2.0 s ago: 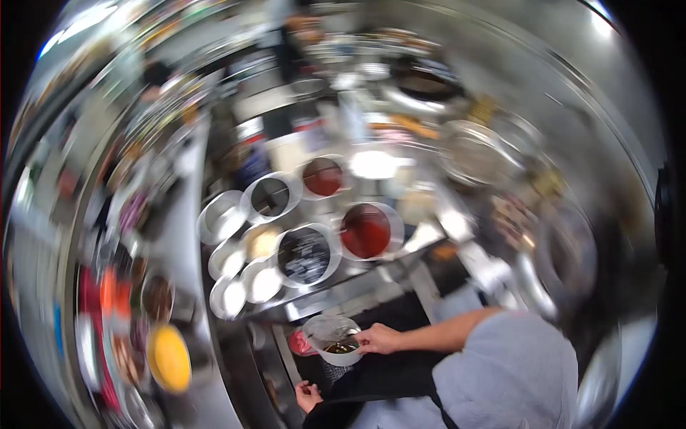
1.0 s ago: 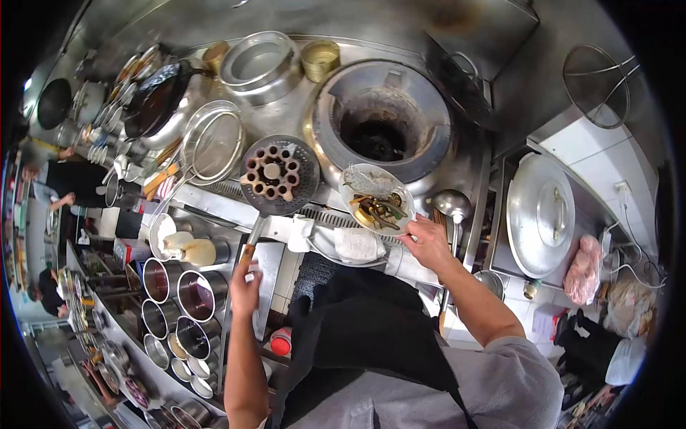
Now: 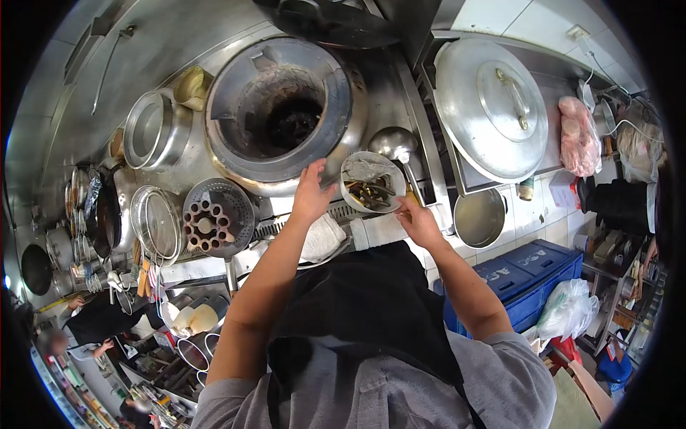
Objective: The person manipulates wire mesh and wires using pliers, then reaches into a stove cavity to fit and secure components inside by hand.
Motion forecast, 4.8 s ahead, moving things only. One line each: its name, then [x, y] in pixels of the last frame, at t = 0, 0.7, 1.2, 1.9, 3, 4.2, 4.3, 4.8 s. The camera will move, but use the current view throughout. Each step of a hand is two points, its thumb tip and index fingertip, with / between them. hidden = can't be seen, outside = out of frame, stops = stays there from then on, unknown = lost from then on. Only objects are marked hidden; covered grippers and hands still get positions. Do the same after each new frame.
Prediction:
white plastic tub: [372, 182] [375, 196] stops
piece of wire mesh: [368, 168] [377, 167] [294, 158] [351, 146] [395, 159] [393, 148] [394, 146] [384, 147]
left hand: [334, 188]/[323, 161] [354, 168]/[354, 158] [259, 162]/[252, 156] [312, 136]/[311, 130] [361, 139]/[364, 123] [336, 175]/[338, 170] [342, 172]/[343, 164] [354, 145]/[351, 132]
right hand: [399, 215]/[398, 198] [421, 181]/[417, 169] [405, 188]/[399, 181] [396, 148]/[395, 115] [414, 162]/[418, 157] [420, 149]/[421, 142] [421, 149]/[422, 142] [431, 155]/[432, 142]

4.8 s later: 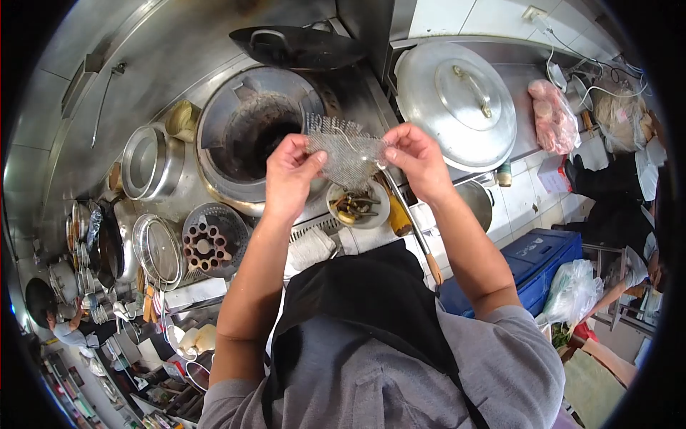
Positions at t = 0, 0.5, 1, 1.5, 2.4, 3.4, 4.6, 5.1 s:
piece of wire mesh: [345, 151] [279, 167] [203, 184] [225, 178] [174, 244] [248, 214] [185, 239] [176, 253]
yellow and black handled pliers: [356, 204] [350, 196] [366, 202] [390, 128] [359, 158] [357, 157] [309, 185] [313, 201]
left hand: [321, 154]/[317, 143] [259, 170]/[254, 163] [222, 172]/[211, 165] [248, 159]/[246, 148] [227, 175]/[231, 158] [256, 177]/[256, 167] [223, 142]/[210, 160] [235, 154]/[211, 165]
right hand: [387, 151]/[387, 141] [354, 208]/[357, 204] [378, 214]/[382, 210] [379, 157]/[385, 155] [387, 190]/[350, 188] [358, 184]/[349, 166] [305, 213]/[300, 201] [322, 225]/[315, 210]

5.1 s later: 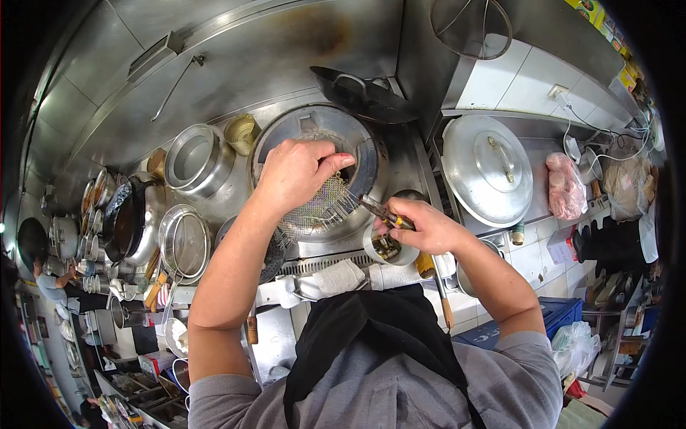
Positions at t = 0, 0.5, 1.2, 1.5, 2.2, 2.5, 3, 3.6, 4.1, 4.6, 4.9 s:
piece of wire mesh: [318, 204] [319, 207] [321, 201] [400, 235] stops
yellow and black handled pliers: [387, 216] [385, 219] [443, 211] [435, 219] [424, 237] [415, 236] [403, 236] [397, 233] [390, 234] [384, 234] [385, 235]
thin wire strand: hidden hidden hidden [420, 192] [415, 212] [402, 211] [391, 209] [385, 204] [372, 202] stops
left hand: [349, 160]/[321, 164] [355, 171]/[327, 173] [333, 169]/[320, 177] [407, 190]/[399, 203] [414, 212]/[416, 204] [401, 210]/[401, 206] [390, 208]/[391, 202] [384, 204]/[382, 199] [351, 189]/[350, 176] [369, 208]/[368, 201] [370, 208]/[369, 200]
right hand: [391, 234]/[388, 222] [390, 234]/[397, 220] [442, 225]/[440, 206] [432, 234]/[432, 219] [419, 248]/[419, 239] [409, 249]/[405, 234] [400, 248]/[394, 234] [394, 243]/[384, 228] [388, 244]/[377, 229] stops

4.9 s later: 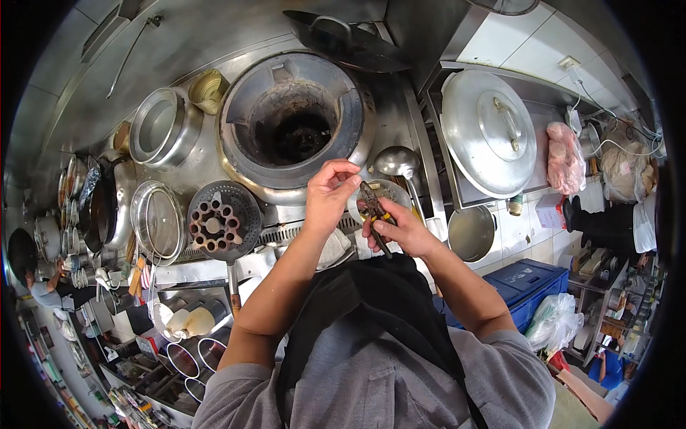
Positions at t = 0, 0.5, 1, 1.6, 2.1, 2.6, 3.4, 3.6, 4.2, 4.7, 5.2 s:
yellow and black handled pliers: [375, 212] [388, 209] [405, 249] [353, 291] [363, 273] [297, 216] [380, 175] [406, 180] [419, 176] [374, 167] [322, 161]
thin wire strand: [359, 177] [374, 172] [405, 205] [351, 251] [344, 240] [275, 184] hidden hidden hidden [365, 140] [300, 139]
left hand: [358, 179]/[356, 170] [368, 168]/[366, 159] [398, 198]/[401, 176] [348, 247]/[348, 241] [337, 231]/[334, 227] [271, 180]/[267, 175] [370, 152]/[370, 148] [397, 155]/[398, 149] [406, 150]/[407, 141] [358, 131]/[356, 126] [315, 154]/[315, 149]
right hand: [375, 222]/[361, 206] [387, 220]/[373, 204] [403, 257]/[391, 235] [353, 302]/[342, 273] [367, 278]/[354, 261] [301, 214]/[296, 213] [376, 185]/[378, 182] [402, 191]/[404, 187] [415, 188]/[416, 187] [375, 168]/[364, 167] [317, 176]/[322, 166]

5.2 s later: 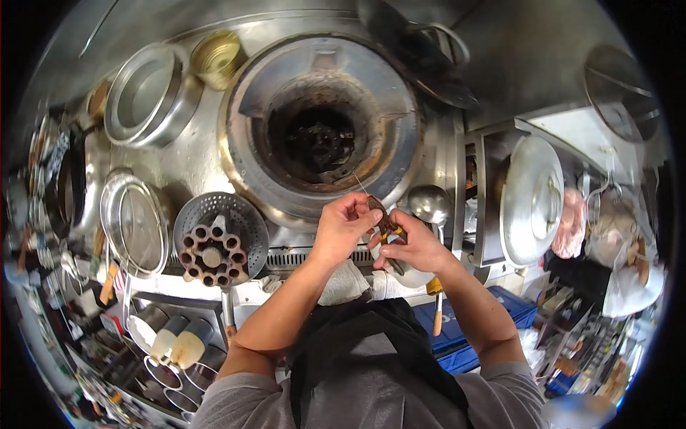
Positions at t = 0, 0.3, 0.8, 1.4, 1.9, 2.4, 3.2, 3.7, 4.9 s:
yellow and black handled pliers: [386, 225] [344, 196] hidden hidden hidden hidden hidden hidden hidden
thin wire strand: [360, 184] [307, 173] hidden hidden hidden hidden hidden hidden hidden
left hand: [380, 214]/[378, 205] [327, 186]/[321, 180] [302, 272]/[293, 247] [304, 269]/[290, 240] [301, 261]/[288, 233] [299, 257]/[287, 231] [297, 254]/[286, 226] [301, 253]/[289, 224] [308, 253]/[303, 226]
right hand: [380, 247]/[381, 227] [347, 213]/[341, 167] [336, 138]/[331, 123] [335, 137]/[327, 126] [335, 138]/[328, 127] [339, 137]/[327, 128] [330, 130]/[328, 128] [330, 131]/[327, 129] [327, 137]/[316, 127]

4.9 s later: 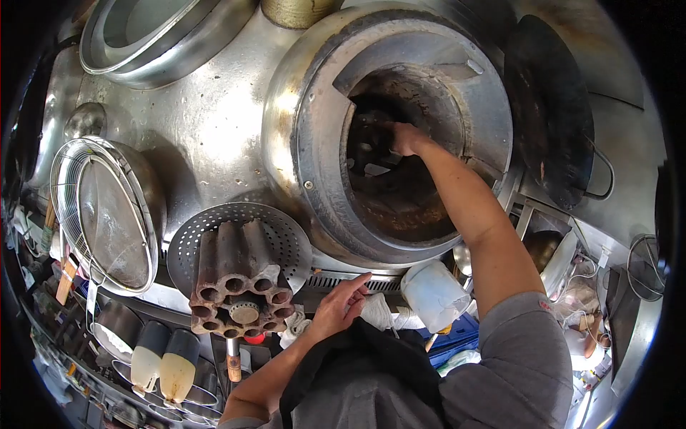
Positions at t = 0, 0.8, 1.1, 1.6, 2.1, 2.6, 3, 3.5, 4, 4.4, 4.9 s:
left hand: [362, 302]/[367, 273] [361, 302]/[368, 272] [362, 300]/[369, 273] [363, 301]/[369, 272] [363, 301]/[369, 271] [361, 299]/[368, 270] [360, 297]/[369, 270] [362, 296]/[371, 270] [363, 296]/[369, 261] [364, 295]/[366, 257] [365, 293]/[366, 252]
right hand: [395, 144]/[380, 123] [391, 141]/[377, 124] [391, 145]/[378, 123] [391, 142]/[376, 125] [394, 130]/[387, 126] [391, 134]/[380, 128] [388, 136]/[380, 129] [388, 144]/[371, 127] stops

